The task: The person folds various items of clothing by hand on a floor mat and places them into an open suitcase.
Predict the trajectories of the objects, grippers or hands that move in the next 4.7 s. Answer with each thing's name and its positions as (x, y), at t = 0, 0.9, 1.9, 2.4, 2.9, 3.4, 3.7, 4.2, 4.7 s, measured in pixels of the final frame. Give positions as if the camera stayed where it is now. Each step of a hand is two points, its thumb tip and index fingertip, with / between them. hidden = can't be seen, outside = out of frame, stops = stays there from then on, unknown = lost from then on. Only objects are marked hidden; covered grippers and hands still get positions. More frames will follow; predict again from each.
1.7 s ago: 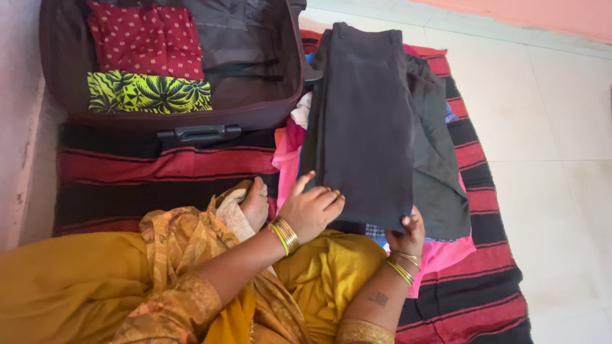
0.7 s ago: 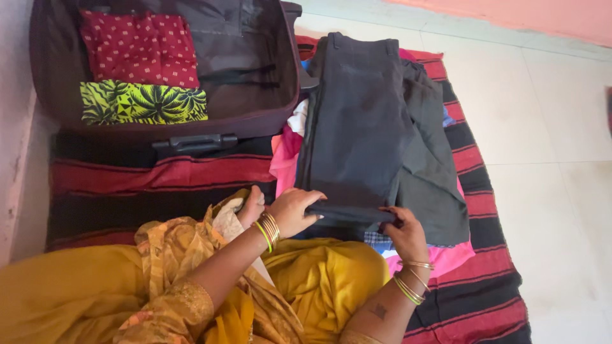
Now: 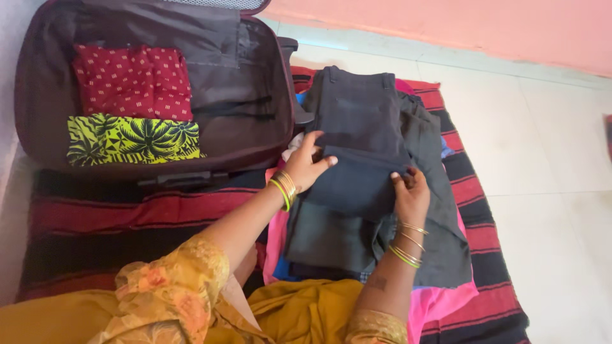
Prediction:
dark navy trousers: (358, 148) (355, 132) (353, 133) (351, 134) (351, 136) (357, 154) (353, 151) (378, 148) (338, 216)
left hand: (334, 162)/(320, 137) (331, 169)/(321, 145) (319, 157)/(313, 128) (324, 192)/(330, 175) (331, 183)/(332, 176) (329, 211)/(333, 193) (305, 216)/(314, 199) (333, 165)/(347, 142) (286, 279)/(296, 257)
right hand: (394, 176)/(404, 170) (384, 177)/(393, 161) (374, 187)/(387, 187) (359, 198)/(379, 180) (367, 194)/(373, 178) (395, 217)/(403, 204) (388, 218)/(387, 196) (441, 180)/(447, 164) (369, 283)/(365, 268)

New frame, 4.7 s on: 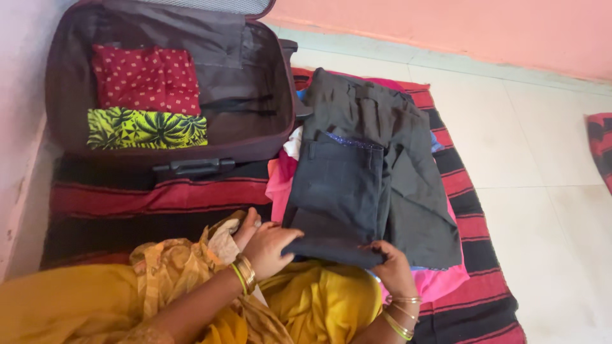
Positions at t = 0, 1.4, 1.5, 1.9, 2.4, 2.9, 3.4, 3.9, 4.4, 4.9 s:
dark navy trousers: (337, 201) (345, 173) (342, 172) (345, 167) (341, 166) (339, 174) (338, 180) stops
left hand: (291, 256)/(299, 236) (319, 157)/(308, 145) (318, 154)/(306, 142) (327, 172)/(327, 143) (335, 175)/(324, 142) (330, 179)/(322, 146) (320, 187)/(314, 158) (298, 199)/(292, 197) (305, 201)/(297, 201) (305, 187)/(302, 192)
right hand: (366, 263)/(362, 249) (380, 168)/(397, 156) (374, 162)/(391, 151) (357, 169)/(375, 150) (349, 169)/(373, 152) (348, 172)/(373, 155) (358, 183)/(384, 166) (363, 219)/(361, 231) (375, 220)/(369, 218) (387, 210)/(375, 208)

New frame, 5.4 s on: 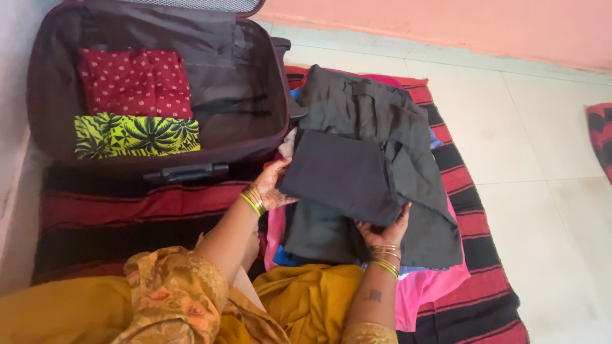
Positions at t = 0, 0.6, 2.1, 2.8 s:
dark navy trousers: (341, 178) (335, 194) (290, 230) (232, 221)
left hand: (289, 159)/(304, 169) (303, 175)/(306, 172) (252, 228)/(250, 194) (176, 223)/(175, 197)
right hand: (411, 203)/(382, 192) (407, 205)/(381, 196) (332, 237)/(328, 218) (286, 216)/(281, 197)

